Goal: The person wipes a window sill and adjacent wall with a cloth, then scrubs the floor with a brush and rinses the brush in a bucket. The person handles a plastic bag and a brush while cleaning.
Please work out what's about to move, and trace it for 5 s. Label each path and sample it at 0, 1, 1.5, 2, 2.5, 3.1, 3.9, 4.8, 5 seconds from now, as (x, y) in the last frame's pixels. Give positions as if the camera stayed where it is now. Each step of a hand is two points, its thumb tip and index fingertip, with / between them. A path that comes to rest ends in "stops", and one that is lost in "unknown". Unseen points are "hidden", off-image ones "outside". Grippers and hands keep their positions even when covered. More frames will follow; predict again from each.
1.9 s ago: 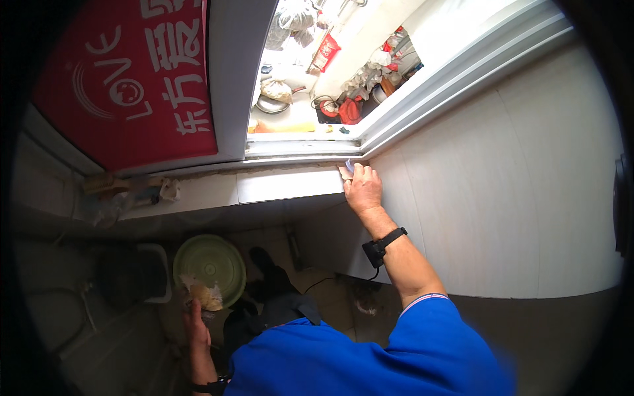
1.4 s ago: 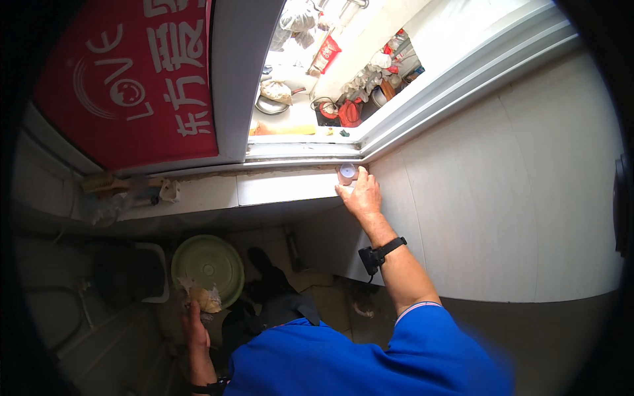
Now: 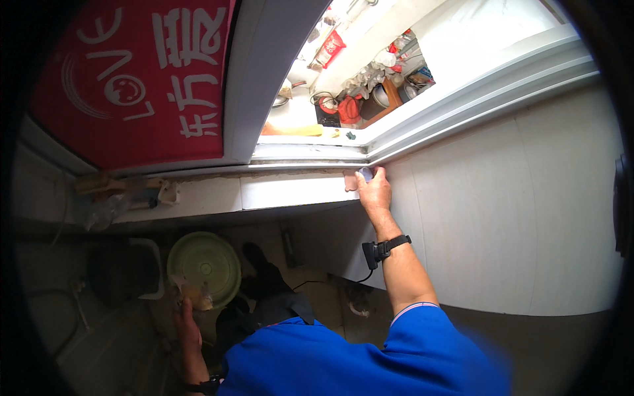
yellow-brown cleaning cloth: (192, 294) (192, 312) (191, 307) (202, 297) (195, 303) (183, 314) (112, 235) stops
small white plastic holder: (168, 194) (176, 191) (293, 187) (339, 180) stops
left hand: (184, 298)/(188, 294) (188, 316)/(190, 305) (184, 311)/(182, 303) (197, 300)/(195, 292) (193, 309)/(187, 298) (178, 317)/(176, 306) (105, 232)/(106, 226) stops
right hand: (358, 173)/(376, 168) (176, 206)/(183, 177) (290, 199)/(299, 175) (344, 189)/(355, 162) (153, 208)/(144, 187) (138, 207)/(125, 173) (134, 186)/(126, 172) (124, 191)/(121, 184) (127, 195)/(121, 180)

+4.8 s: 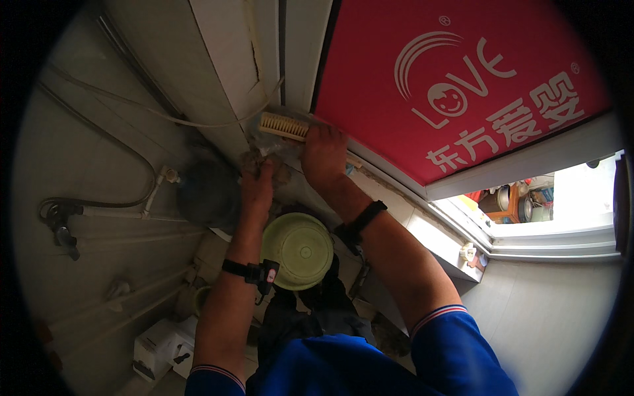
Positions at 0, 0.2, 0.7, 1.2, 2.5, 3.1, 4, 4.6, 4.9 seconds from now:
yellow-brown cleaning cloth: (266, 166) (268, 165) (267, 165) (267, 164) (249, 170) (359, 209) (350, 183) stops
scrub brush and plastic bag bundle: (287, 135) (287, 135) (283, 140) (304, 141) (457, 227) (469, 230) (447, 230) (423, 220) (432, 224)
left hand: (267, 160)/(258, 155) (269, 159)/(259, 155) (269, 159)/(255, 153) (266, 160)/(266, 154) (251, 167)/(244, 161) (368, 232)/(369, 209) (365, 216)/(374, 193) (384, 223)/(396, 193) (398, 230)/(411, 208)
right hand: (309, 144)/(311, 137) (308, 149)/(310, 133) (307, 145)/(306, 135) (326, 159)/(328, 131) (450, 241)/(452, 226) (458, 242)/(463, 226) (443, 245)/(440, 229) (430, 236)/(437, 216) (431, 243)/(440, 218)

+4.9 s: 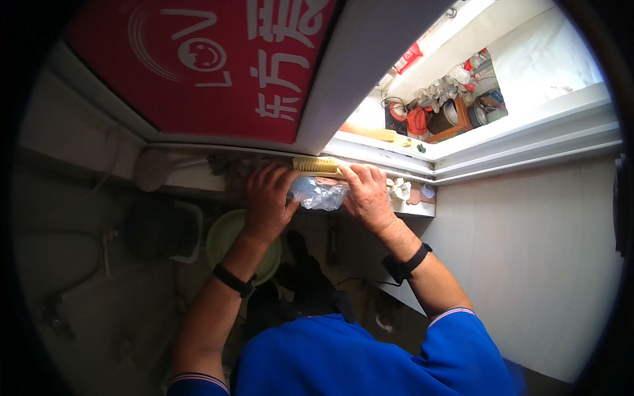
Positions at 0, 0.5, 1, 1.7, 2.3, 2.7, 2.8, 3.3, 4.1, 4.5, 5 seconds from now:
yellow-brown cleaning cloth: (238, 168) (238, 168) (246, 167) (255, 165) (162, 159) (174, 158) (164, 158) (155, 156) hidden hidden hidden
handheld shower head: (160, 168) (160, 168) (160, 168) (159, 168) (199, 164) (226, 192) (227, 193) (224, 216) (182, 227) (172, 240) hidden
left hand: (298, 198)/(298, 171) (301, 188)/(298, 161) (261, 196)/(258, 172) (266, 194)/(258, 166) (174, 175)/(168, 162) (179, 175)/(177, 162) (171, 169)/(167, 158) (164, 169)/(155, 155) (188, 188)/(182, 167) (206, 188)/(200, 168) (218, 199)/(212, 180)
right hand: (350, 196)/(343, 167) (352, 208)/(347, 174) (354, 206)/(360, 175) (200, 171)/(195, 161) (258, 204)/(251, 183) (281, 232)/(275, 212) (284, 233)/(276, 215) (274, 252)/(270, 236) (240, 255)/(235, 236) (235, 263)/(222, 237) (243, 267)/(239, 252)

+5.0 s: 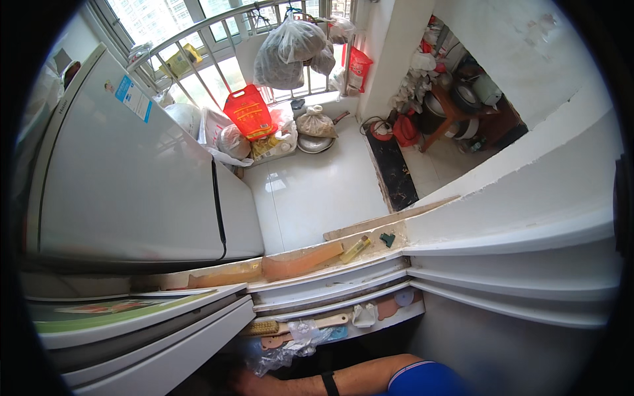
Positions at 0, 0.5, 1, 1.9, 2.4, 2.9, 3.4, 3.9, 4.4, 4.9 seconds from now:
yellow-brown cleaning cloth: hidden hidden hidden hidden hidden (149, 341) (146, 334) (139, 329) (127, 326) (129, 336)
handheld shower head: hidden hidden hidden hidden hidden (217, 384) (236, 378) (243, 371) (241, 369) (235, 372)
left hand: (201, 357)/(190, 343) (208, 353)/(198, 340) (210, 347)/(201, 334) (201, 337)/(195, 324) (186, 335)/(180, 322) (156, 342)/(150, 331) (152, 338)/(151, 332) (138, 322)/(129, 318) (120, 319)/(119, 312) (121, 340)/(122, 328)
right hand: outside/(234, 389) outside/(241, 391) outside/(248, 392) outside/(245, 388) outside/(249, 388) (257, 394)/(256, 386) (277, 386)/(270, 381) (283, 380)/(277, 374) (280, 380)/(275, 374) (275, 381)/(269, 374)

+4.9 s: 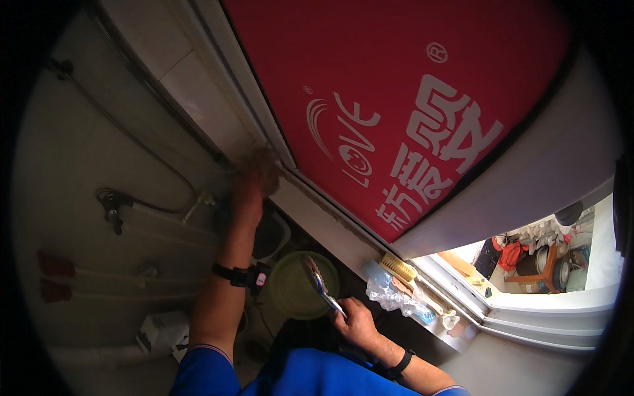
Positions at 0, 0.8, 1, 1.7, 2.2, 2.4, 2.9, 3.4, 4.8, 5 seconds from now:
yellow-brown cleaning cloth: (260, 168) (200, 81) (189, 45) (258, 159) (168, 111) (206, 120) (181, 88) (199, 161) (256, 193) (252, 182)
handheld shower head: (317, 279) (312, 281) (310, 280) (305, 285) (295, 289) (281, 290) (269, 288) (288, 288) (294, 281) (293, 281)
left hand: (251, 162)/(257, 157) (206, 96)/(206, 87) (204, 69)/(207, 58) (251, 160)/(257, 152) (164, 121)/(159, 107) (215, 125)/(212, 114) (191, 97)/(188, 88) (218, 160)/(215, 148) (245, 185)/(251, 180) (252, 176)/(259, 175)
right hand: (339, 313)/(340, 305) (334, 314)/(337, 306) (334, 312)/(336, 305) (328, 317)/(330, 309) (321, 321)/(323, 313) (309, 321)/(309, 312) (298, 318)/(299, 309) (313, 319)/(315, 311) stops

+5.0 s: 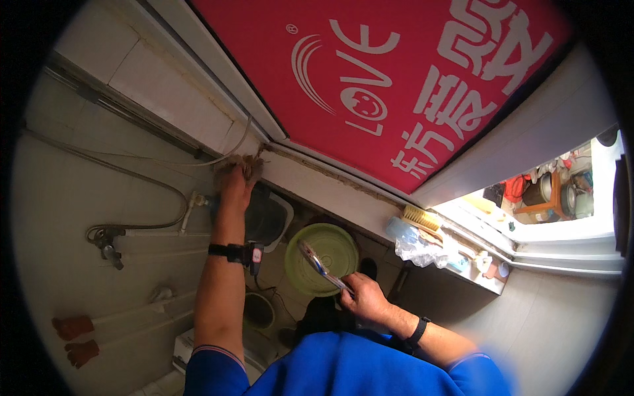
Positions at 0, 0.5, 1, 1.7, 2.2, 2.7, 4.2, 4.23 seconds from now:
yellow-brown cleaning cloth: (241, 168) (265, 151) (270, 198) (291, 272) (272, 248) (255, 241) (293, 212) (297, 214)
handheld shower head: (314, 261) (321, 261) (299, 216) (273, 166) (272, 168) (273, 166) (299, 238) (304, 243)
left hand: (239, 161)/(245, 158) (280, 160)/(271, 157) (269, 200)/(263, 195) (283, 275)/(279, 269) (268, 257)/(257, 247) (248, 252)/(243, 238) (277, 228)/(278, 207) (283, 231)/(287, 211)
right hand: (344, 291)/(347, 285) (349, 293)/(351, 287) (335, 259)/(336, 246) (308, 181)/(307, 175) (303, 226)/(302, 207) (309, 189)/(310, 177) (327, 262)/(330, 247) (324, 261)/(327, 248)

